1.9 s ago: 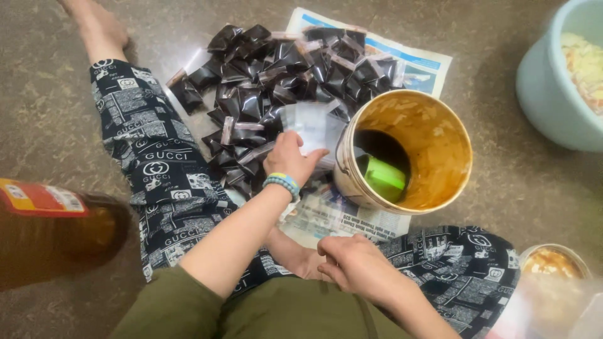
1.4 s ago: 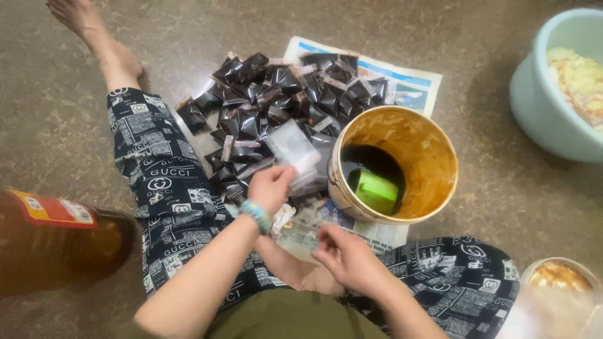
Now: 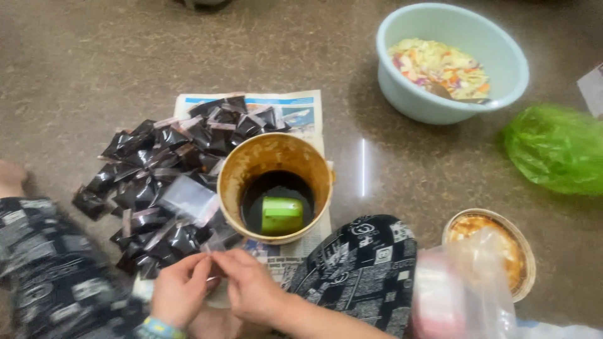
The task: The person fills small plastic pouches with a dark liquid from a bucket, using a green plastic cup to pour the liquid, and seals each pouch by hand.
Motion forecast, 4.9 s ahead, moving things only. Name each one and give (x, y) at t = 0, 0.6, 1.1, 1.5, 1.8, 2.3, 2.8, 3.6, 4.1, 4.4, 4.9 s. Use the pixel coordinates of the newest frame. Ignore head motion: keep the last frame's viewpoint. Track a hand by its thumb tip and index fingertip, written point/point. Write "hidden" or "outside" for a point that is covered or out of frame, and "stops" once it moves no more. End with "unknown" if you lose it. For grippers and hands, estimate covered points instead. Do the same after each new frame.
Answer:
green plastic cup: (282, 214) (282, 214) (282, 214) (282, 214) (282, 214) (282, 214) (261, 223) (168, 211) (82, 242) (59, 250) (187, 232)
small clear zip pouch: (211, 265) (240, 264) (212, 247) (146, 214) (160, 229) (142, 241) (165, 234) (188, 242) (177, 258) (172, 259) (171, 254)
left hand: (207, 264)/(212, 262) (244, 270)/(234, 282) (207, 252)/(197, 259) (138, 232)/(130, 228) (141, 236)/(157, 241) (136, 231)/(127, 228) (166, 239)/(157, 240) (189, 245)/(180, 237) (177, 252)/(170, 243) (172, 251)/(166, 243) (172, 252)/(165, 245)
right hand: (233, 282)/(209, 256) (241, 290)/(245, 274) (213, 249)/(209, 252) (165, 220)/(148, 215) (170, 220)/(156, 207) (247, 231)/(262, 211) (244, 211)/(255, 211) (209, 216)/(225, 209) (176, 233)/(187, 233) (179, 226)/(187, 227) (246, 220)/(257, 213)

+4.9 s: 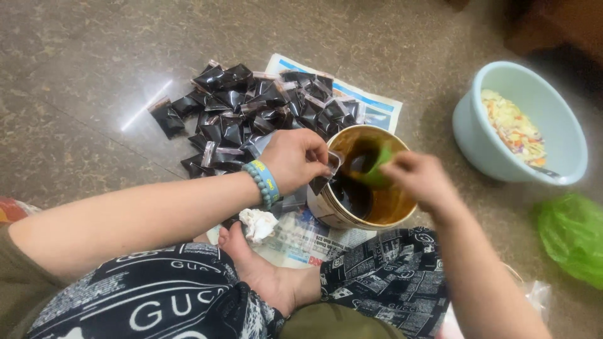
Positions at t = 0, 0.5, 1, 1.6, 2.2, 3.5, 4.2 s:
green plastic cup: (368, 161) (347, 194) stops
small clear zip pouch: (324, 175) (323, 175) (323, 186) (321, 184) (319, 190) (299, 121) hidden
small clear zip pouch: hidden hidden hidden hidden hidden (288, 219) (298, 187)
left hand: (325, 174)/(323, 166) (321, 169)/(319, 165) (315, 169)/(319, 166) (325, 170)/(317, 170) (331, 179)/(322, 173) (300, 106)/(297, 95) (291, 179)/(289, 183)
right hand: (379, 175)/(385, 173) (343, 178)/(345, 152) (336, 185)/(333, 177) (331, 180)/(342, 158) (324, 178)/(335, 156) (289, 231)/(286, 211) (302, 188)/(314, 167)

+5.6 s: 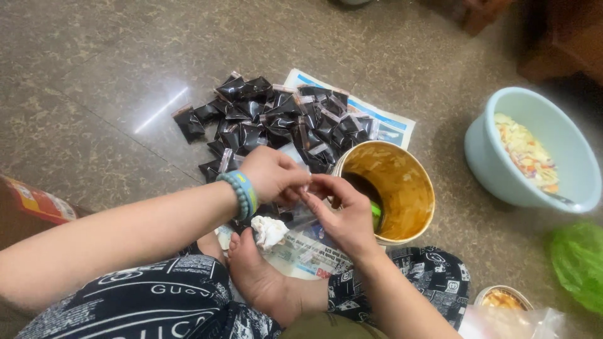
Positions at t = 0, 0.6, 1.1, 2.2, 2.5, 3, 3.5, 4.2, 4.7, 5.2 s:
green plastic cup: (375, 214) (375, 214) hidden (366, 206) (365, 191) (356, 192) (415, 163) (399, 164) (386, 159) (341, 207)
small clear zip pouch: (303, 202) (314, 203) (326, 203) (316, 182) (315, 187) (321, 185) (348, 187) (345, 198) (341, 194) (336, 189)
left hand: (310, 182)/(301, 185) (311, 197)/(303, 206) (320, 192)/(327, 194) (314, 186)/(311, 185) (315, 188)/(311, 187) (318, 188)/(315, 187) (344, 189)/(343, 184) (345, 190)/(348, 183) (343, 187)/(344, 180) (338, 185)/(338, 181)
right hand: (302, 197)/(309, 179) (319, 194)/(316, 189) (320, 185)/(326, 180) (360, 194)/(371, 199) (370, 176)/(377, 174) (369, 201)/(372, 200) (428, 175)/(442, 173) (441, 176)/(456, 176) (460, 161)/(461, 166) (361, 196)/(365, 199)

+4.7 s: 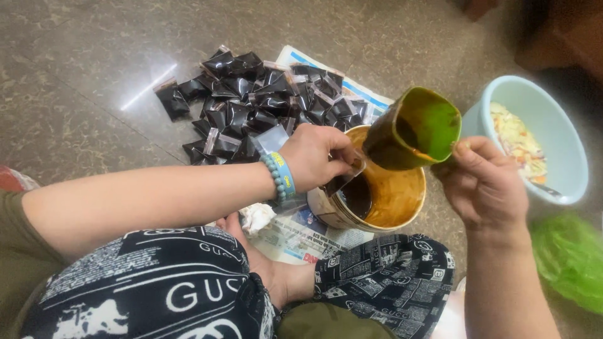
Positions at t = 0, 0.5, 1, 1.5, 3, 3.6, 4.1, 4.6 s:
green plastic cup: (415, 129) (353, 185) (364, 184) stops
small clear zip pouch: (344, 176) (338, 172) (330, 170) (327, 181) (329, 188) (331, 193) (326, 196) (334, 182)
left hand: (346, 170)/(347, 163) (341, 168)/(341, 164) (333, 167)/(330, 162) (331, 170)/(332, 166) (336, 179)/(334, 179) (339, 185)/(335, 180) (342, 180)/(334, 181) (334, 158)/(321, 167)
right hand: (465, 146)/(466, 150) (359, 181)/(362, 185) (385, 179)/(382, 174) (336, 181)/(335, 176) (342, 189)/(349, 169) (342, 189)/(351, 171) (342, 184)/(353, 171) (356, 194)/(369, 180)

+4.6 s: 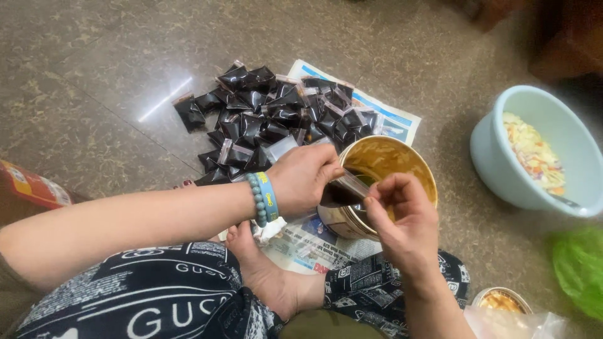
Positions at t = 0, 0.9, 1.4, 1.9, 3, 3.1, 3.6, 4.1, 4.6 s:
stack of empty clear pouches: (282, 149) (282, 149) (299, 160) (296, 157) (305, 169) (315, 172) (316, 157) stops
small clear zip pouch: (343, 190) (288, 101) hidden hidden hidden hidden hidden hidden hidden
small clear zip pouch: hidden hidden (309, 197) (305, 219) (327, 213) (322, 203) (317, 197) (308, 210) (314, 209)
left hand: (343, 167)/(330, 176) (273, 88)/(273, 90) (301, 173)/(295, 165) (302, 212)/(299, 197) (298, 175)/(292, 145) (309, 172)/(311, 154) (306, 196)/(310, 198) (308, 208)/(302, 208) (310, 204)/(304, 214)
right hand: (365, 202)/(379, 189) (310, 254)/(312, 246) (304, 221)/(309, 214) (309, 222)/(305, 208) (324, 208)/(320, 209) (321, 208)/(318, 194) (307, 213)/(318, 183) (304, 219)/(309, 201) (326, 207)/(323, 207)

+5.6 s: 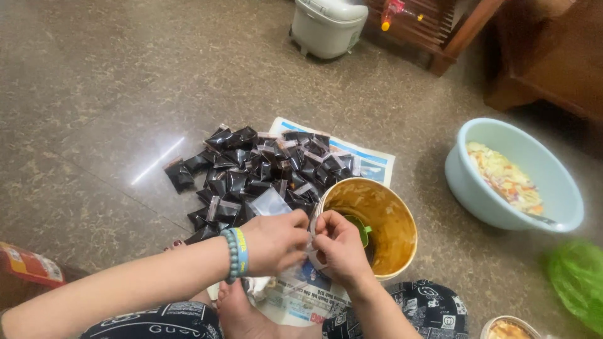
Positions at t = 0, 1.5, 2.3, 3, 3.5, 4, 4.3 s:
green plastic cup: (357, 231) (353, 225) (345, 226) (348, 214) (349, 201) (354, 187) (349, 187)
small clear zip pouch: (314, 247) (302, 242) (302, 237) (307, 229) (320, 228) (315, 236) (312, 233)
left hand: (300, 256)/(298, 248) (301, 248)/(292, 245) (299, 243)/(293, 241) (305, 232)/(301, 228) (318, 231)/(316, 225) stops
right hand: (317, 242)/(318, 232) (365, 220)/(375, 218) (370, 231)/(372, 226) (377, 224)/(382, 221) (385, 217)/(390, 208) (382, 208)/(394, 209) (384, 202)/(395, 199)

